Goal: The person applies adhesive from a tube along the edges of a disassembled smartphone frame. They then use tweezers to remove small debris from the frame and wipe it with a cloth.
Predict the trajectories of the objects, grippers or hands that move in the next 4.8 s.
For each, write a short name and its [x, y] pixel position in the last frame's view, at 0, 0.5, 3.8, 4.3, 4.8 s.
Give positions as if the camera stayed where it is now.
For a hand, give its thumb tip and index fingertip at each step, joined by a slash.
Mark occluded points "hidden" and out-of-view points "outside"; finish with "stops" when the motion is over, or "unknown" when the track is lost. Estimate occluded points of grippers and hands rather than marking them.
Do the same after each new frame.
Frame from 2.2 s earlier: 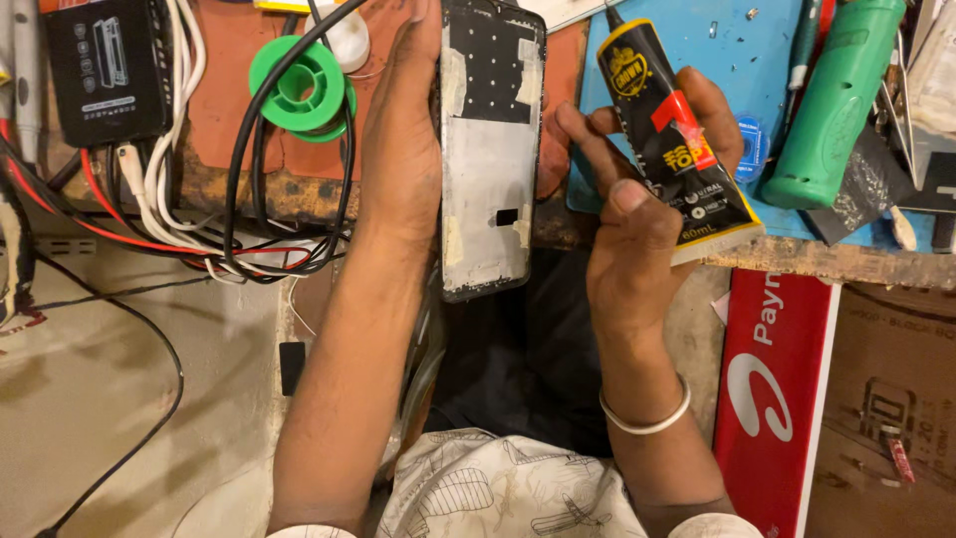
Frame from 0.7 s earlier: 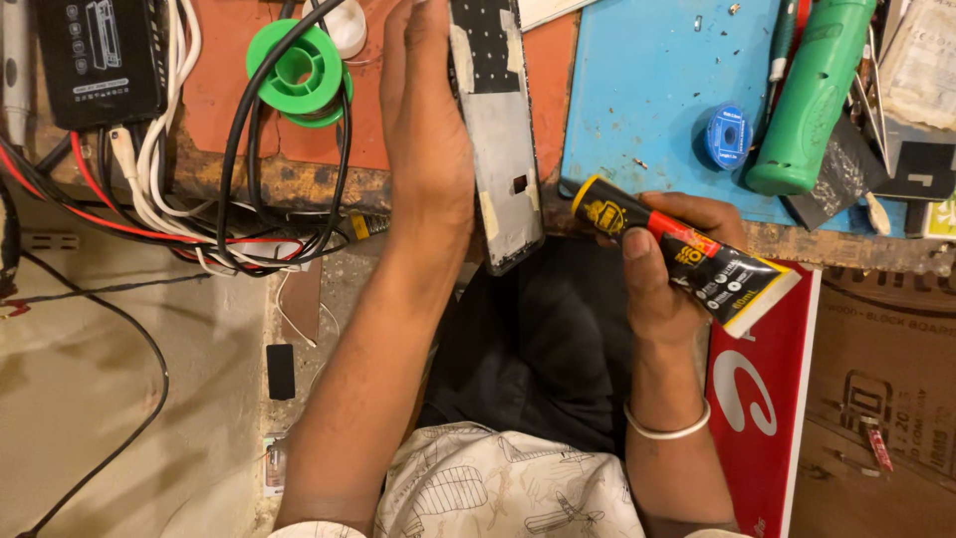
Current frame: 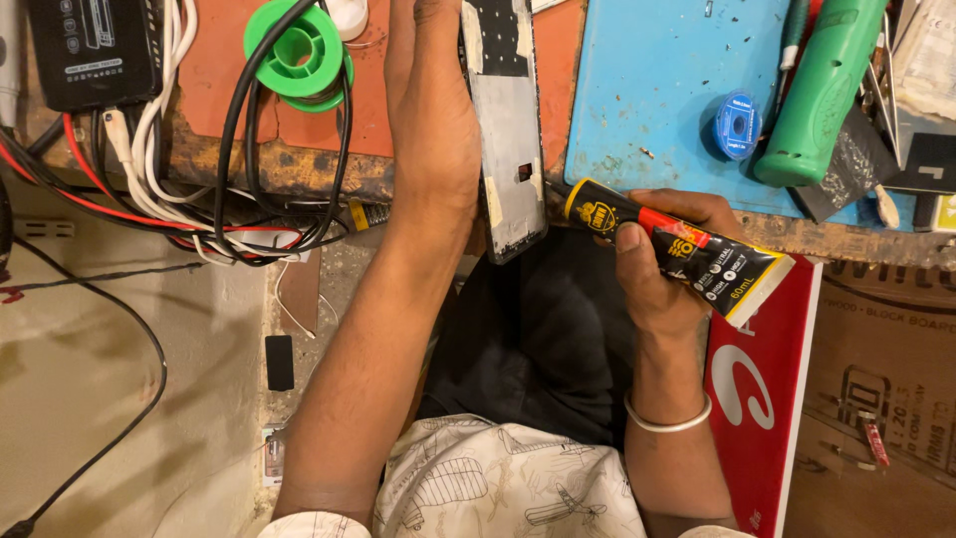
black and silver smartphone frame: [503, 112] [499, 110] hidden hidden [484, 100]
black and yellow adhesive tube: [672, 244] [717, 260] [674, 243] [676, 240] [697, 218]
right hand: [628, 222]/[650, 209] [685, 233]/[706, 203] [629, 221]/[653, 210] [632, 217]/[660, 208] [672, 248]/[727, 167]

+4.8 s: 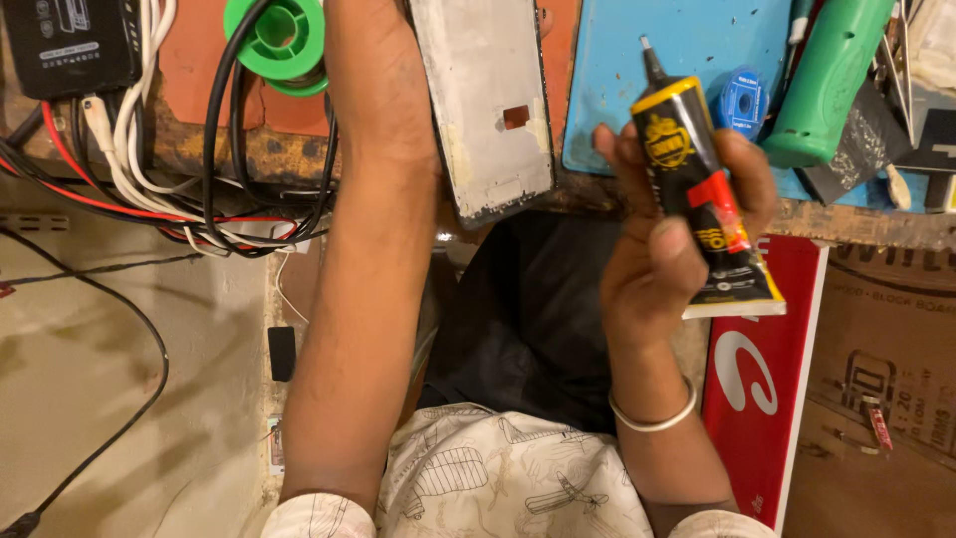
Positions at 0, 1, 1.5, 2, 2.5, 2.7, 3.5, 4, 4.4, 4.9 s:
black and silver smartphone frame: [481, 75] [381, 79] [485, 172] [549, 268] [521, 223] stops
black and yellow adhesive tube: [702, 197] [729, 240] [826, 147] [801, 71] [669, 202] [630, 193] [621, 186] [627, 189] [628, 191] [637, 192]
left hand: outside [300, 88]/[266, 7] [298, 290]/[340, 168] [410, 241]/[515, 190] [448, 195]/[539, 169] [458, 205]/[527, 179] stops
right hand: [675, 228]/[734, 144] [731, 273]/[767, 195] [832, 174]/[852, 112] [794, 83]/[815, 8] [630, 192]/[679, 155] [585, 191]/[635, 158] [580, 176]/[621, 153] [584, 175]/[629, 156] [586, 175]/[632, 159] [595, 172]/[638, 164]

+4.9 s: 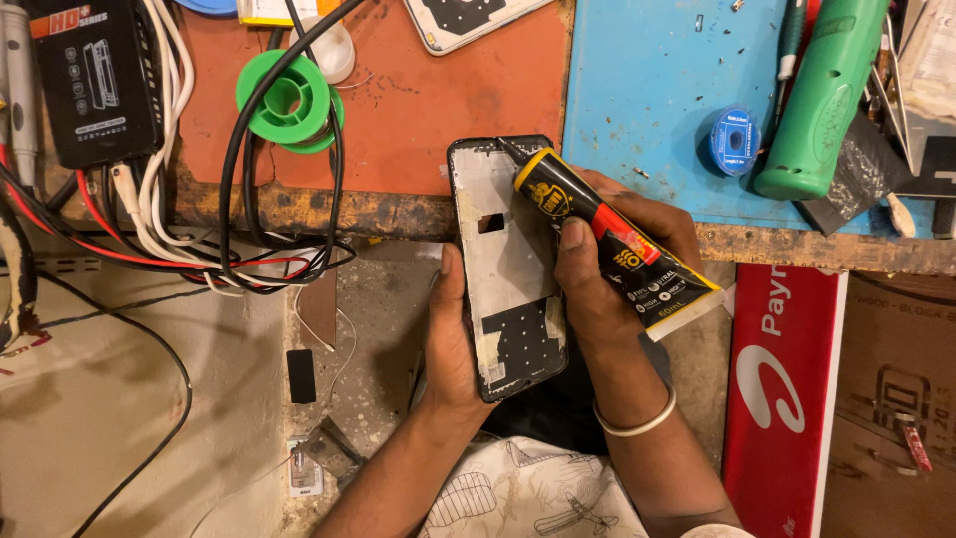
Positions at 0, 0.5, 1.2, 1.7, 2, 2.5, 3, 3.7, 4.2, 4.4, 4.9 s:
black and silver smartphone frame: [508, 267] [507, 268] [507, 269] [506, 333] [505, 364] [506, 366] [491, 356] [518, 396] stops
black and yellow adhesive tube: [614, 239] [621, 240] [632, 243] [717, 139] [681, 156] [678, 191] [729, 223] [679, 215] [683, 213] [684, 231] [676, 236]
left hand: [441, 254]/[516, 223] [440, 254]/[516, 219] [441, 256]/[509, 222] [436, 276]/[557, 272] [434, 290]/[566, 292] [433, 293]/[565, 297] [415, 293]/[547, 287] [431, 312]/[563, 300] stops
right hand: [571, 222]/[614, 210] [579, 219]/[620, 211] [594, 217]/[632, 213] [721, 157]/[720, 82] [687, 209]/[653, 97] [679, 255]/[659, 123] [722, 277]/[730, 157] [664, 257]/[673, 153] [666, 260]/[677, 154] [669, 278]/[680, 176] [657, 282]/[674, 179]

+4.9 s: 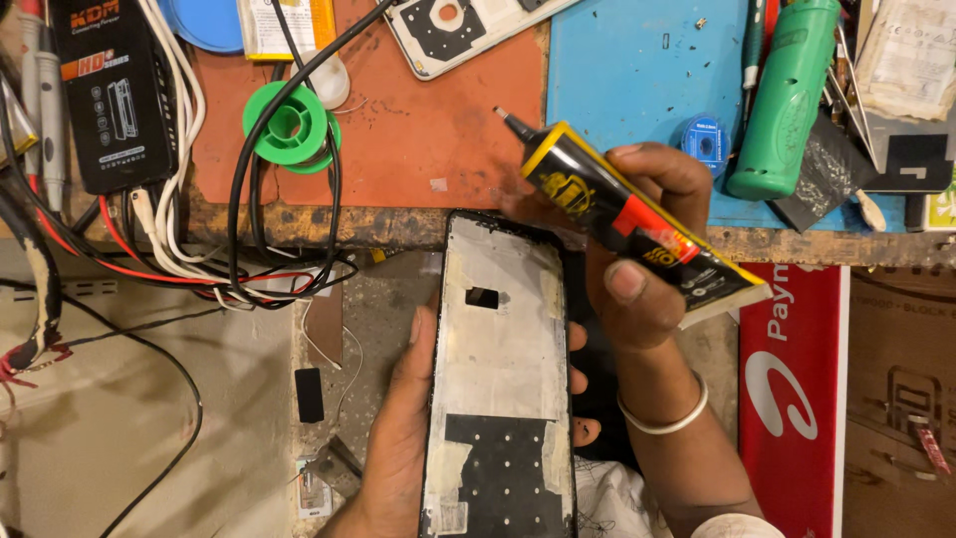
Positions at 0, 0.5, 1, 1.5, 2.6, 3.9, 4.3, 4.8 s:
black and silver smartphone frame: [499, 383] [496, 380] [460, 266] [465, 268] [465, 268] [495, 252] stops
black and yellow adhesive tube: [638, 224] [651, 220] [670, 187] [644, 176] [639, 181] [606, 213] [599, 212] [598, 214]
left hand: [412, 306]/[539, 295] [406, 306]/[535, 289] [392, 240]/[452, 191] [401, 247]/[454, 196] [403, 246]/[455, 196] [474, 255]/[452, 183] stops
right hand: [622, 266]/[634, 174] [636, 261]/[654, 168] [633, 171]/[642, 141] [602, 156]/[613, 139] [593, 162]/[608, 146] [558, 196]/[588, 158] [552, 194]/[580, 160] [554, 196]/[577, 167]

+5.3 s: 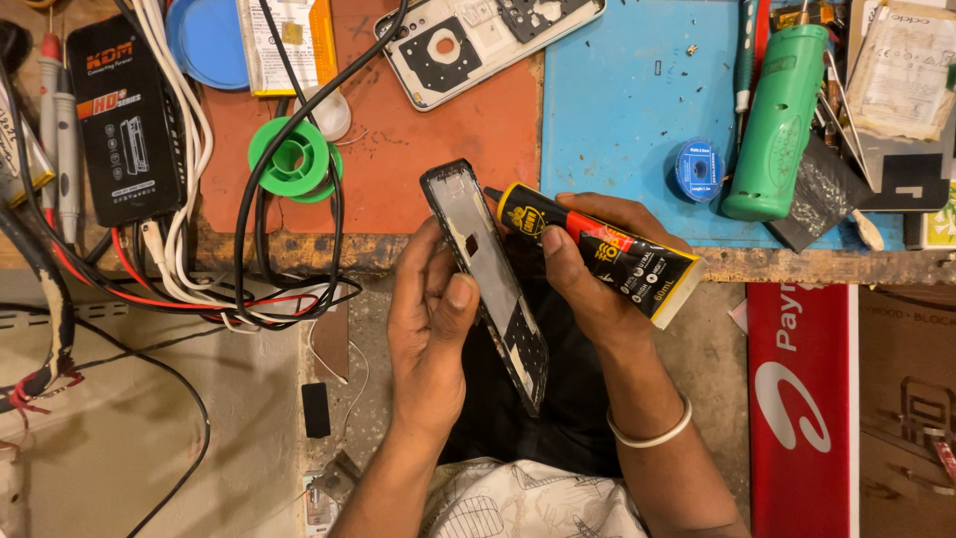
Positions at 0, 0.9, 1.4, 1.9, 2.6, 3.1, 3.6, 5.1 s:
black and silver smartphone frame: [487, 281] [473, 283] [483, 317] [484, 325] [475, 312] [466, 291] [461, 250] [462, 251]
black and yellow adhesive tube: [597, 250] [628, 270] [630, 198] [622, 199] [628, 243] [629, 272] [640, 221] [628, 241]
left hand: [462, 284]/[445, 213] [437, 277]/[428, 214] [427, 310]/[439, 233] [426, 323]/[441, 239] [420, 311]/[433, 233] [407, 279]/[428, 214] [418, 236]/[449, 176] [423, 236]/[443, 176]
right hand: [551, 232]/[575, 202] [594, 234]/[611, 217] [602, 231]/[637, 129] [594, 255]/[618, 133] [593, 299]/[620, 180] [582, 271]/[622, 208] [585, 214]/[603, 178] [572, 233]/[580, 207]

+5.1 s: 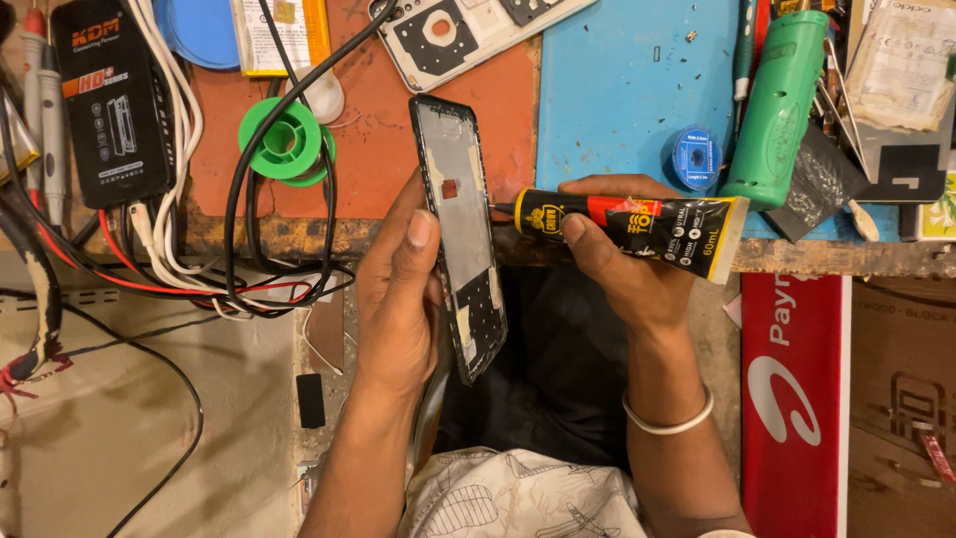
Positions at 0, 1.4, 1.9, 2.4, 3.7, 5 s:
black and yellow adhesive tube: [627, 227] [630, 247] [632, 254] [631, 261] [634, 279] [635, 297]
left hand: [420, 219]/[441, 160] [408, 207]/[437, 159] [404, 208]/[439, 166] stops
right hand: [570, 220]/[578, 193] [572, 242]/[577, 220] [574, 257]/[573, 227] [572, 266]/[569, 237] [576, 292]/[570, 266] [576, 319]/[569, 290]

